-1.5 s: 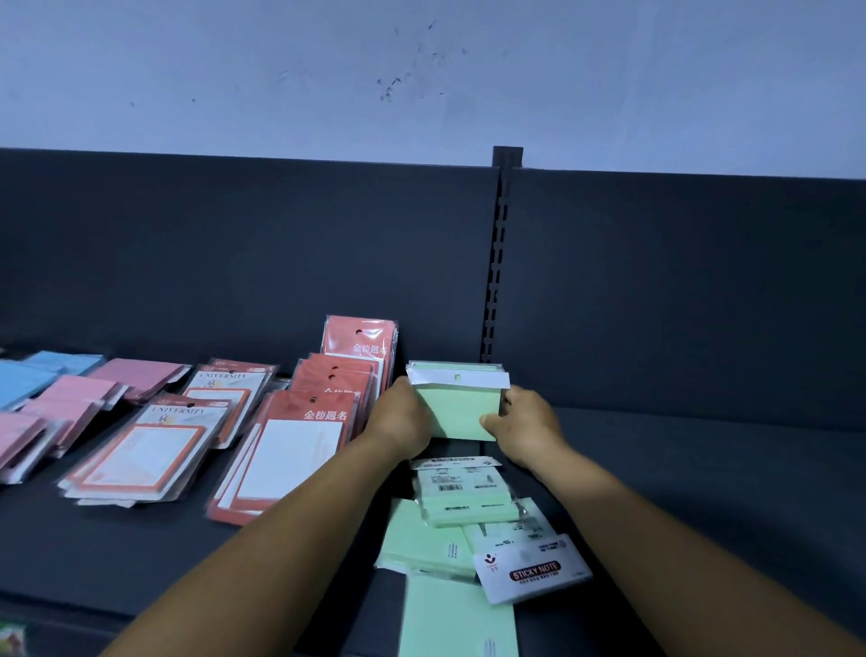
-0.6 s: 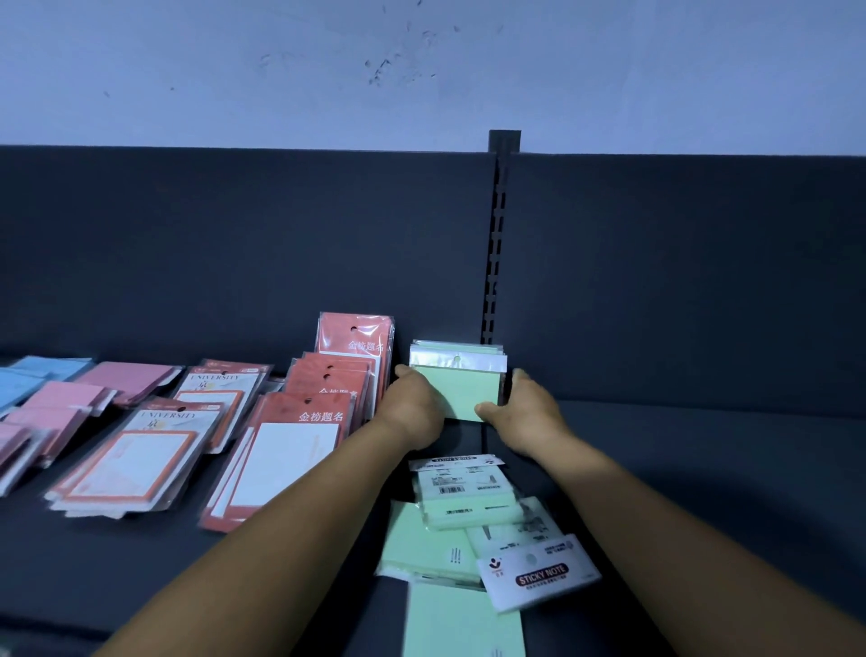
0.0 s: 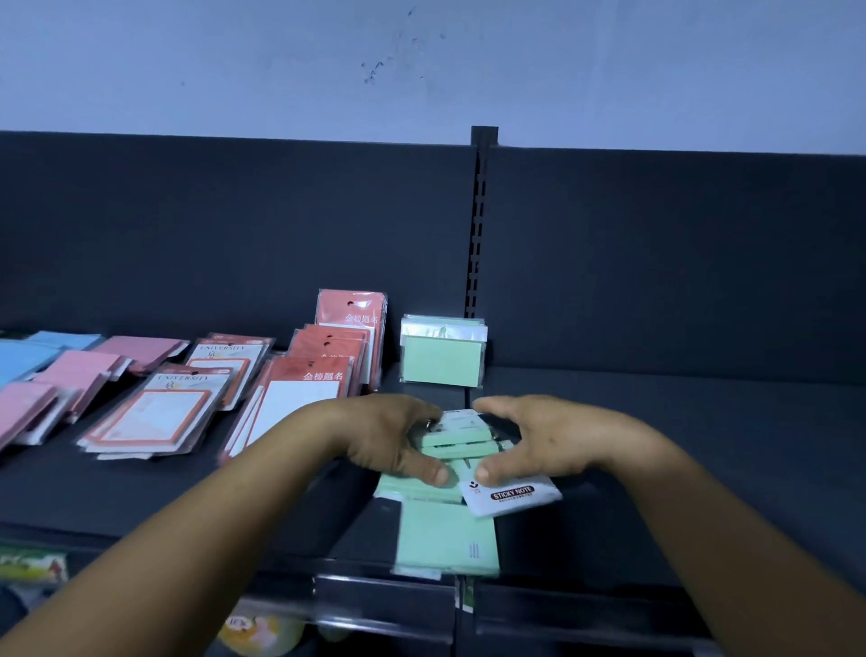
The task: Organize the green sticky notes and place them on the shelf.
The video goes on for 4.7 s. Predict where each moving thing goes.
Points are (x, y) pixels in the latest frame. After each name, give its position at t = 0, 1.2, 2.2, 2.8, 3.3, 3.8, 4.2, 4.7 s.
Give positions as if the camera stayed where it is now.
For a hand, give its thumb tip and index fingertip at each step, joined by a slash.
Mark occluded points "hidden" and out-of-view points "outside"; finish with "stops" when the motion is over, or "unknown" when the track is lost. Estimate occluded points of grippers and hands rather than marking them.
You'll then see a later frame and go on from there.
bunch of green sticky note packs: (474, 454) (450, 396) (441, 374) (437, 368) (439, 353) stops
green sticky note pack: (417, 485) (417, 485) (417, 485) (417, 485) (427, 476) (427, 452) (437, 428) (441, 386)
green sticky note pack: (447, 536) (447, 536) (447, 536) (447, 536) (447, 536) (453, 528) (445, 460) (446, 409)
left hand: (455, 477)/(447, 418) (421, 367)/(435, 365) (418, 378)/(412, 379) (418, 384)/(399, 361) (435, 488)/(441, 443) (422, 482)/(420, 441) (431, 442)/(429, 400) (418, 402)/(410, 405)
right hand: (473, 477)/(467, 399) (477, 397)/(477, 395) (456, 385)/(468, 376) (454, 378)/(481, 362) (438, 478)/(450, 451) (469, 567)/(473, 510) (452, 470)/(471, 413) (455, 421)/(464, 402)

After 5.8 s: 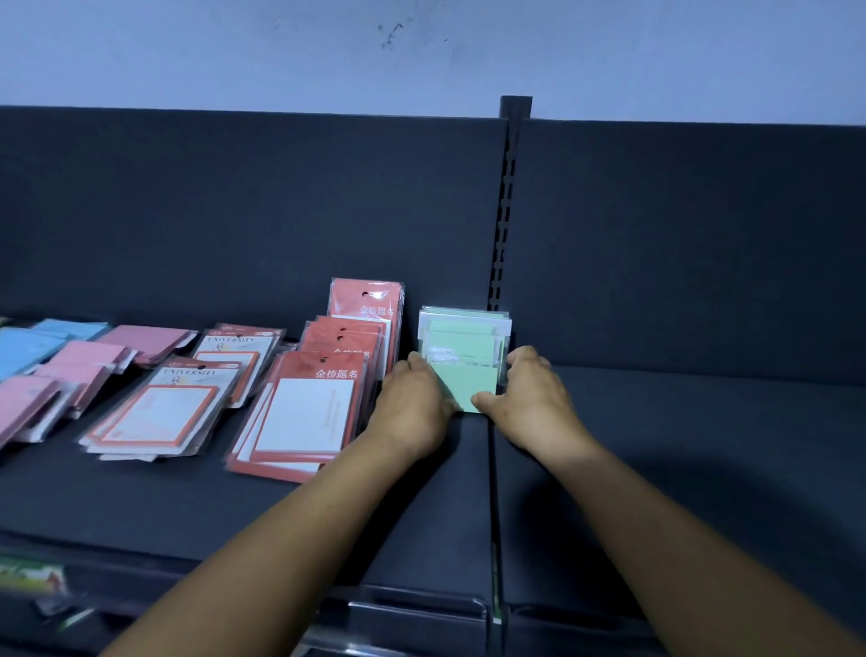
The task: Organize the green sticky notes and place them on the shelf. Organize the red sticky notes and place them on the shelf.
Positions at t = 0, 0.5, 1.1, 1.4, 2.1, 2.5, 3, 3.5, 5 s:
stack of red sticky note packs: (355, 324) (355, 324) (355, 324) (353, 328) (339, 295) (322, 329) (321, 344) (334, 337) (330, 280)
stack of red sticky note packs: (300, 413) (300, 413) (305, 417) (299, 497) (299, 497) (299, 497) (299, 497) (299, 497) (289, 492)
left hand: (452, 398)/(422, 369) (382, 401)/(340, 311) (317, 389)/(302, 353) (326, 340)/(321, 342) (325, 319)/(319, 294) (311, 336)/(311, 303) (315, 363)/(301, 315) (323, 354)/(315, 319) (278, 462)/(209, 469)
right hand: (475, 397)/(504, 366) (383, 414)/(401, 332) (318, 380)/(358, 352) (330, 340)/(386, 343) (338, 310)/(349, 296) (320, 336)/(331, 308) (314, 352)/(340, 319) (342, 352)/(359, 326) (273, 472)/(349, 420)

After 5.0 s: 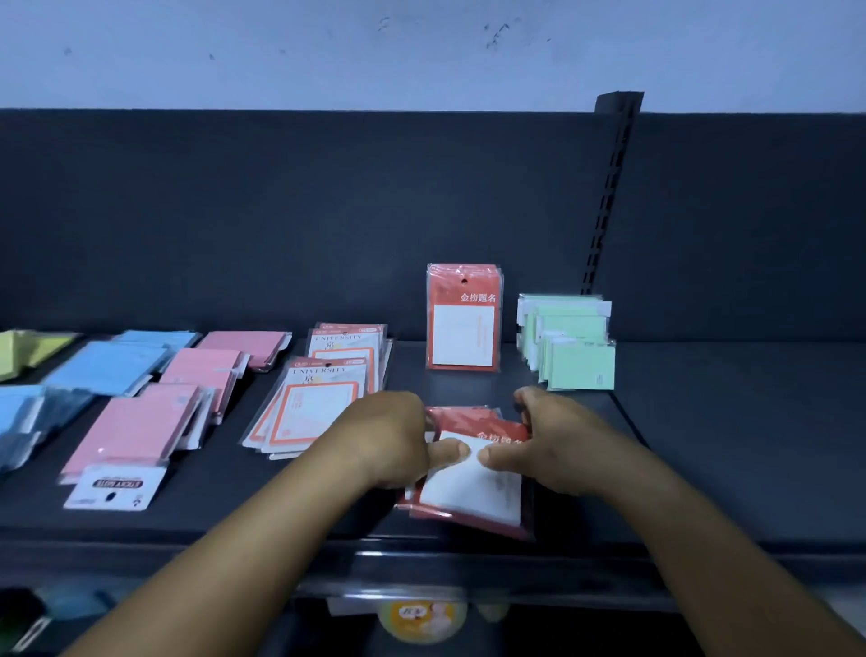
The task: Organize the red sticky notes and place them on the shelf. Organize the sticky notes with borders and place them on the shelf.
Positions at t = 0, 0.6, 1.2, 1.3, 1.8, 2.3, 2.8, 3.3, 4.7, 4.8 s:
stack of red sticky note packs: (471, 471) (466, 447) (482, 375) (481, 375) (464, 339) stops
orange-bordered University note packs: (346, 345) (346, 345) (346, 345) (346, 345) (346, 345) (346, 345) (346, 345) (346, 345) (324, 335) (325, 327)
left hand: (470, 442)/(415, 453) (447, 445)/(423, 442) (453, 398)/(456, 357) (455, 400)/(451, 363) (445, 370)/(427, 347) (444, 365)/(423, 335) (467, 366)/(431, 332) (402, 378)/(381, 331) (330, 360)/(318, 352) (328, 354)/(325, 343)
right hand: (472, 451)/(506, 401) (483, 484)/(505, 366) (504, 411)/(509, 374) (507, 409)/(510, 378) (484, 365)/(502, 342) (481, 362)/(509, 332) (473, 357)/(510, 316) (421, 378)/(437, 319) (348, 356)/(360, 352) (347, 351)/(357, 346)

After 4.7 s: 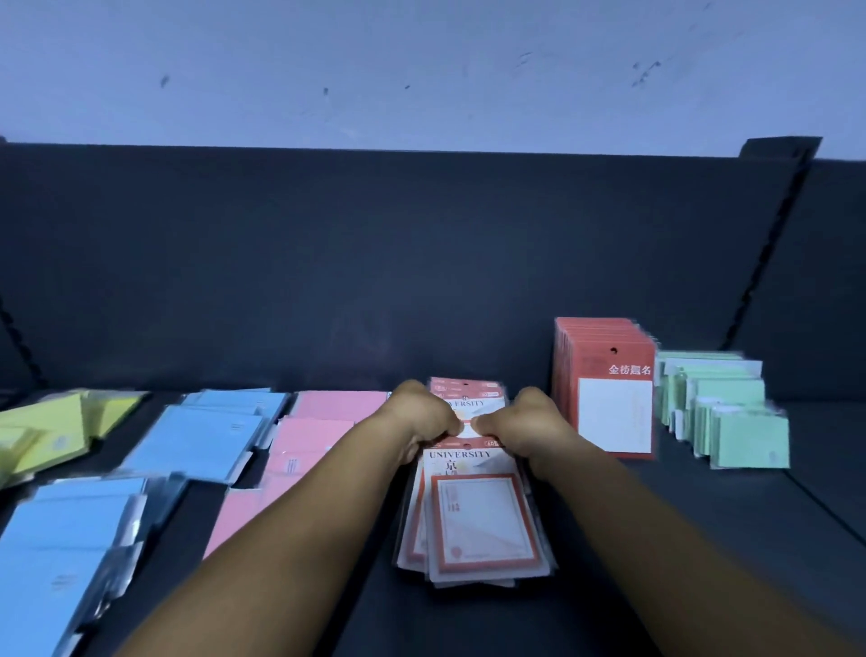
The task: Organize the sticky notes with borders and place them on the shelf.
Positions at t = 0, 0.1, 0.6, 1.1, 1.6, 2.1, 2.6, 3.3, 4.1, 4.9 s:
orange-bordered University note packs: (467, 408) (471, 399) (482, 402) (477, 381) (479, 368) (479, 321) stops
orange-bordered University note packs: (476, 515) (476, 515) (476, 515) (476, 515) (476, 515) (476, 515) (483, 543) (498, 462) (478, 405) (478, 383)
left hand: (455, 431)/(447, 423) (457, 426)/(459, 415) (461, 411)/(451, 379) (450, 400)/(440, 384) (446, 388)/(440, 386) (482, 430)/(461, 427) (461, 527)/(439, 519) (465, 472)/(466, 423) (450, 429)/(436, 407) (449, 412)/(443, 387)
right hand: (474, 425)/(490, 422) (475, 420)/(482, 413) (492, 414)/(500, 375) (499, 408)/(512, 390) (501, 392)/(513, 381) (474, 433)/(493, 400) (488, 547)/(512, 498) (525, 491)/(527, 440) (501, 431)/(521, 412) (499, 411)/(515, 397)

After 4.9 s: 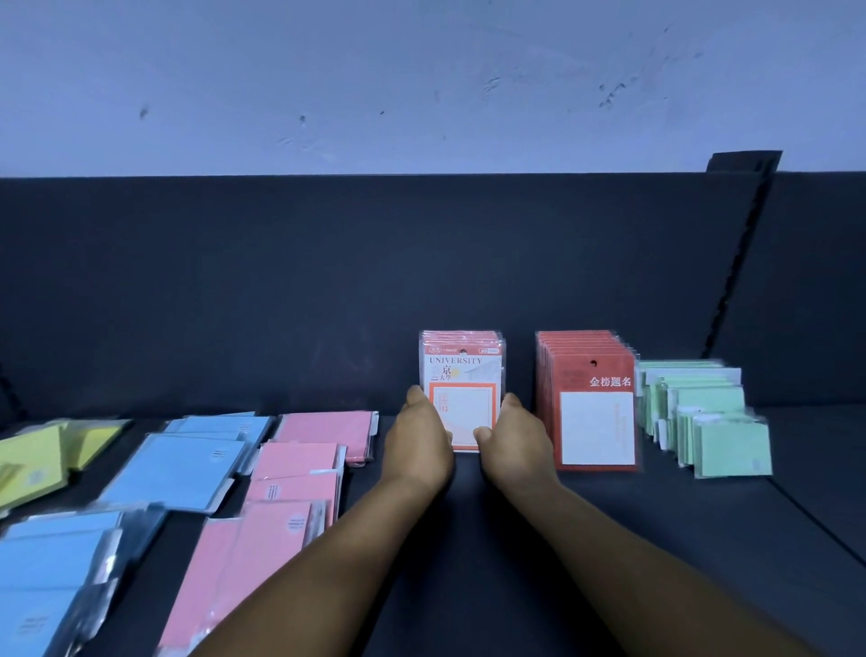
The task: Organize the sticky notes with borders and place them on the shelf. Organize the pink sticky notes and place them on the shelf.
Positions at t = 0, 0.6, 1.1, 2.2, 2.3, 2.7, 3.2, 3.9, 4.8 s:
stack of pink sticky notes: (325, 429) (325, 429) (325, 429) (322, 436) (329, 431) (336, 432) (334, 410) (342, 408) (329, 398)
left hand: (434, 430)/(427, 405) (435, 474)/(425, 403) (355, 549)/(330, 476) (268, 435)/(261, 454) (274, 429)/(271, 442) (287, 427)/(272, 443) (290, 418)/(288, 413) (298, 405)/(288, 411) (305, 418)/(269, 428)
right hand: (483, 427)/(500, 412) (479, 478)/(503, 417) (378, 556)/(405, 461) (337, 435)/(375, 438) (343, 427)/(381, 432) (353, 421)/(366, 435) (362, 429)/(355, 404) (373, 410)/(381, 411) (332, 420)/(363, 421)

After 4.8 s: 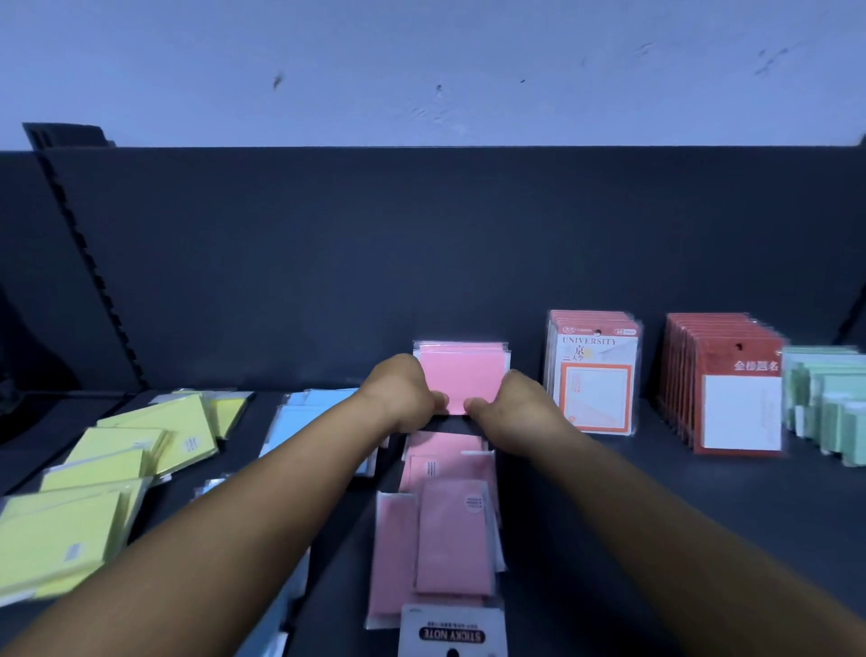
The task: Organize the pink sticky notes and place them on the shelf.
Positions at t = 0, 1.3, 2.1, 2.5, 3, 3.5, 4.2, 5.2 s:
bunch of pink sticky note packs: (448, 458) (466, 438) (443, 445) (446, 446) (437, 434) (424, 424) (459, 400) (458, 371)
pink sticky note pack with white header: (453, 555) (453, 555) (496, 583) (525, 522) (588, 555) stops
square pink sticky note pack: (395, 555) (395, 555) (395, 555) (395, 555) (468, 565) (504, 431) (457, 450) (460, 402)
left hand: (443, 395)/(417, 404) (445, 435)/(443, 428) (429, 438)/(422, 441) (429, 431)/(428, 425) (419, 423)/(419, 410) (408, 413)/(409, 403) (436, 451)/(429, 396) (446, 419)/(415, 393)
right hand: (469, 397)/(492, 399) (490, 444)/(477, 426) (489, 562)/(485, 529) (532, 488)/(515, 468) (452, 570)/(466, 515) (528, 416)/(531, 419) (502, 405)/(477, 412) (475, 410)/(494, 403)

